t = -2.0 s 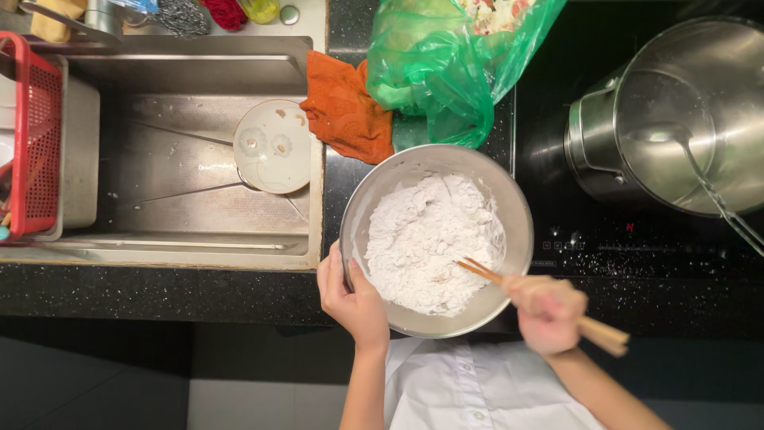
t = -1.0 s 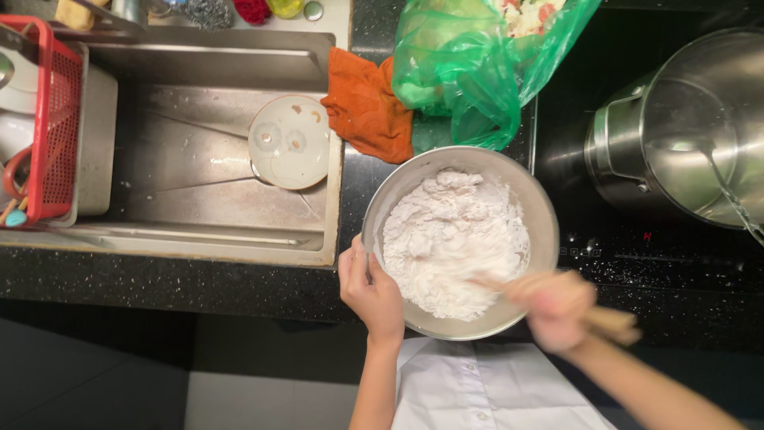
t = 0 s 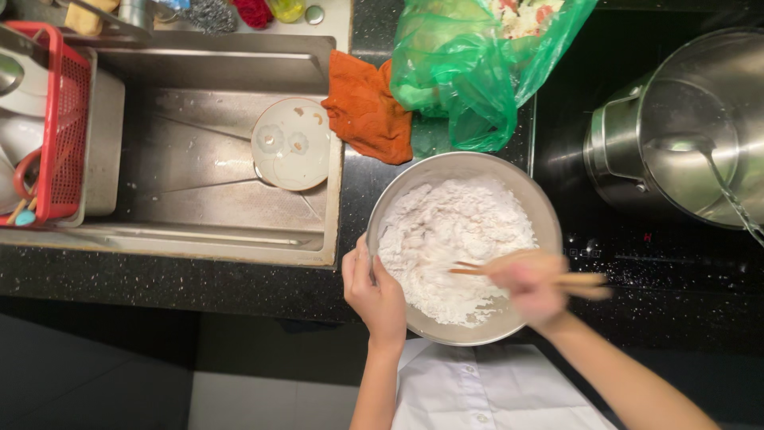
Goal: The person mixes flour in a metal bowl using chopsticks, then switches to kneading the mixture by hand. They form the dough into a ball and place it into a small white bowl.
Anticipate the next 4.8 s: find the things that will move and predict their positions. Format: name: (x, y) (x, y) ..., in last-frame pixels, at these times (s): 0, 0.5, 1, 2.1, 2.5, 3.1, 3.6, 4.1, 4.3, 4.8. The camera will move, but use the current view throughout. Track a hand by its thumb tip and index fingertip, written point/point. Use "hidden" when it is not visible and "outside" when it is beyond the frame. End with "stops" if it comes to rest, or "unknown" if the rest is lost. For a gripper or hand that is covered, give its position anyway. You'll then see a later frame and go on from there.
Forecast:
pair of wooden chopsticks: (529, 278) (608, 271) (599, 273) (624, 285) (613, 285) (599, 286) (564, 289) (643, 293) (620, 295) (593, 292)
left hand: (376, 257)/(368, 232) (489, 293)/(488, 253) (494, 291)/(496, 265) (451, 257)/(456, 242) (455, 266)/(449, 265) (449, 256)/(451, 250) (492, 279)/(495, 270) (435, 255)/(437, 251) (458, 253)/(458, 243) (487, 301)/(487, 260)
right hand: (519, 269)/(523, 297) (660, 240)/(637, 289) (660, 242)/(640, 290) (702, 267)/(679, 310) (691, 269)/(669, 312) (666, 272)/(657, 308) (627, 268)/(625, 304) (719, 275)/(703, 316) (694, 276)/(683, 315) (659, 272)/(656, 310)

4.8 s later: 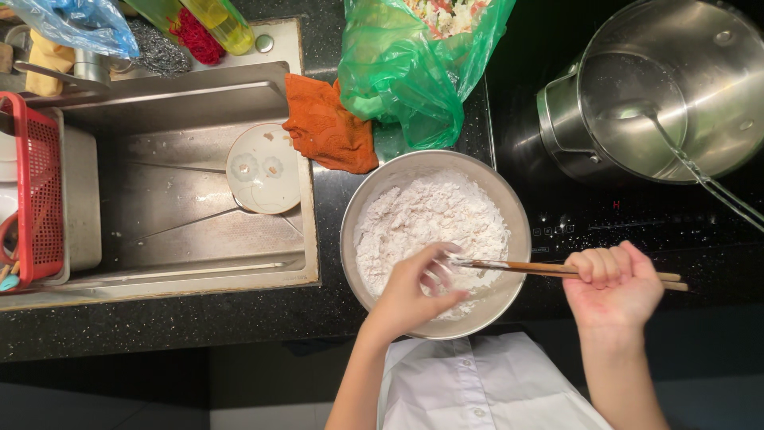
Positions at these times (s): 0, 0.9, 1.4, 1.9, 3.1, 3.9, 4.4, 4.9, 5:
pair of wooden chopsticks: (569, 271) (561, 277) (577, 270) (570, 270) (557, 275) (583, 263) (555, 269) (555, 271) (575, 271)
left hand: (463, 296)/(458, 256) (437, 282)/(439, 274) (422, 244)/(417, 255) (425, 258)/(435, 248) (447, 279)/(447, 274) (436, 250)/(423, 264) (471, 266)/(461, 265) (446, 263)/(452, 260) (424, 249)/(429, 247)
right hand: (627, 243)/(630, 280) (626, 242)/(631, 279) (636, 241)/(640, 279) (626, 243)/(632, 279) (624, 234)/(624, 276) (647, 241)/(647, 278) (613, 249)/(612, 280) (615, 246)/(617, 278) (632, 246)/(631, 278)

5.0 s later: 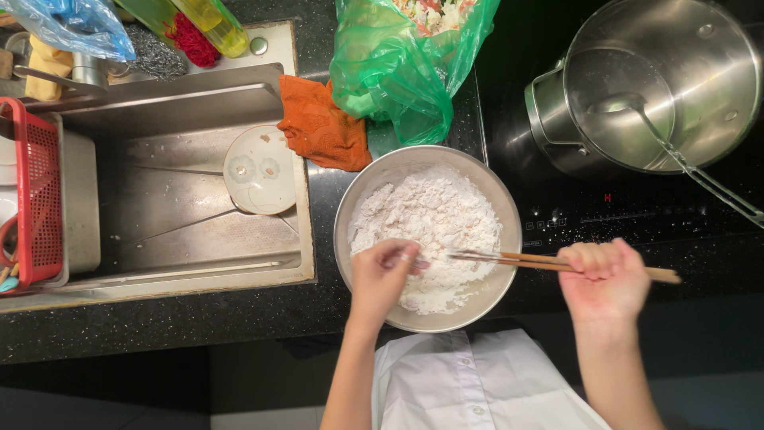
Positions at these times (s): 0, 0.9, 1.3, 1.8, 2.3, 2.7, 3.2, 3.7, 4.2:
pair of wooden chopsticks: (563, 265) (547, 274) (551, 274) (566, 269) (546, 270) (558, 274) (604, 273) (584, 270) (552, 282)
left hand: (415, 248)/(420, 245) (438, 287)/(444, 278) (428, 279)/(431, 271) (419, 246)/(408, 261) (466, 283)/(463, 258) (450, 279)/(450, 271) (421, 251)/(422, 247) (433, 268)/(433, 233) (455, 282)/(457, 275)
right hand: (617, 239)/(618, 270) (598, 237)/(605, 274) (609, 239)/(613, 274) (623, 240)/(625, 275) (605, 238)/(605, 275) (637, 238)/(624, 285) (691, 246)/(666, 292) (648, 241)/(636, 283) (598, 250)/(602, 286)

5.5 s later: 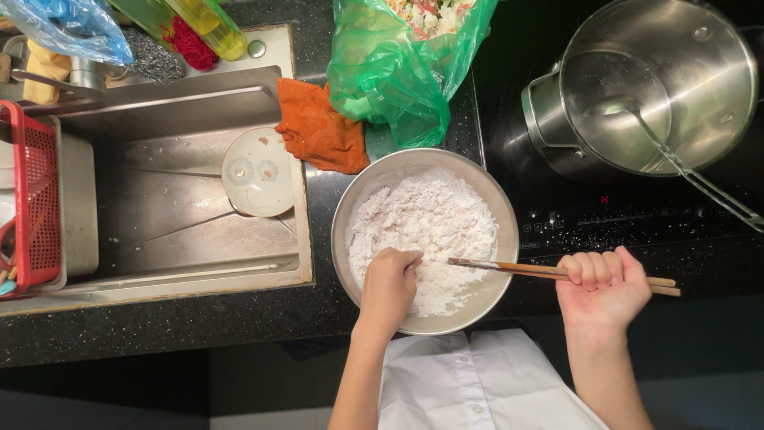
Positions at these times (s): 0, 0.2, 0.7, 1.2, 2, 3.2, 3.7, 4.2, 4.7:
pair of wooden chopsticks: (563, 274) (563, 274) (558, 275) (552, 276) (542, 273) (569, 267) (547, 266) stops
left hand: (414, 264)/(419, 253) (423, 266)/(422, 259) (408, 252)/(410, 234) (476, 280)/(478, 270) (433, 283)/(431, 280) (412, 251)/(405, 260) (433, 274)/(438, 252) (439, 261)/(444, 261) (418, 256)/(425, 240)
right hand: (621, 248)/(617, 283) (620, 247)/(617, 283) (616, 244)/(610, 282) (602, 241)/(599, 282) (598, 237)/(600, 276) (638, 240)/(621, 284) (606, 236)/(601, 274) stops

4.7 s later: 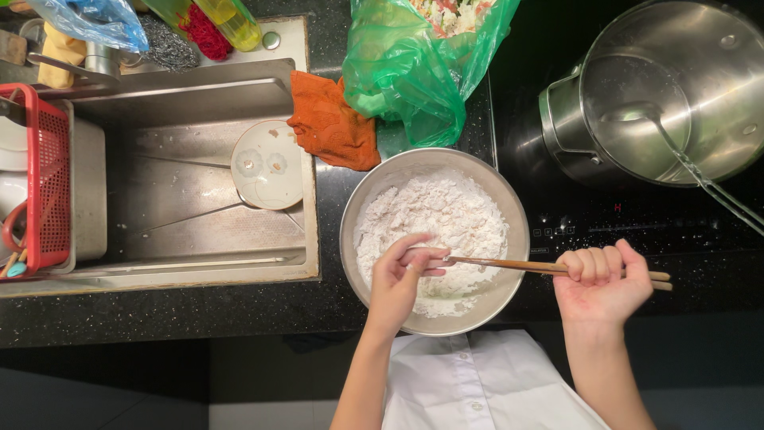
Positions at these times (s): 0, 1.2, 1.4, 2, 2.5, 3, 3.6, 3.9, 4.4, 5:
pair of wooden chopsticks: (557, 269) (541, 282) (546, 283) (636, 308) outside (659, 171) stops
left hand: (427, 253)/(435, 237) (444, 262)/(446, 278) (436, 251)/(438, 280) (439, 259)/(431, 256) (468, 231)/(453, 234) (494, 213)/(480, 217) (459, 225)/(463, 214) (444, 259)/(398, 198) (476, 262)/(427, 220) (448, 242)/(420, 210)
right hand: (623, 243)/(618, 282) (602, 252)/(603, 290) (607, 254)/(606, 291) outside/(687, 333) outside (616, 139)/(628, 106) (629, 154)/(652, 125) (525, 231)/(538, 198) (515, 236)/(515, 213) (514, 239)/(513, 222)

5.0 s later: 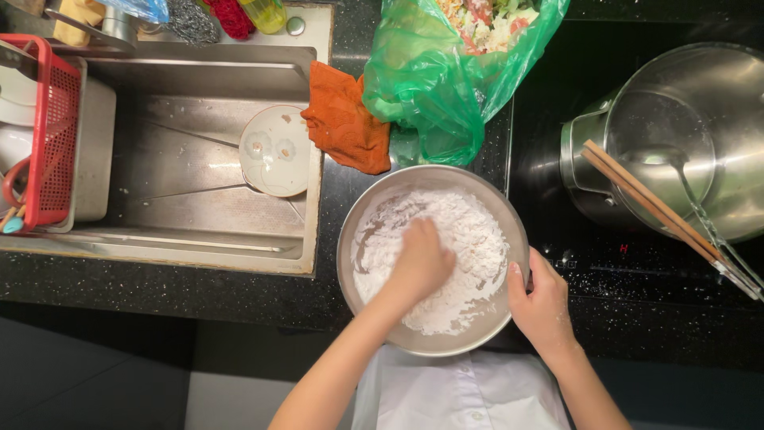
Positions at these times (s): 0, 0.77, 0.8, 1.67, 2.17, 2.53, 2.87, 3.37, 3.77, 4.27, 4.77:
left hand: (447, 256)/(423, 218) (463, 238)/(446, 206) (467, 240)/(453, 212) (449, 311)/(431, 271) (469, 243)/(460, 244) (442, 306)/(456, 287) (439, 257)/(453, 247) (440, 300)/(460, 240) (444, 294)/(468, 246) (394, 271)/(420, 229) (443, 301)/(456, 246)

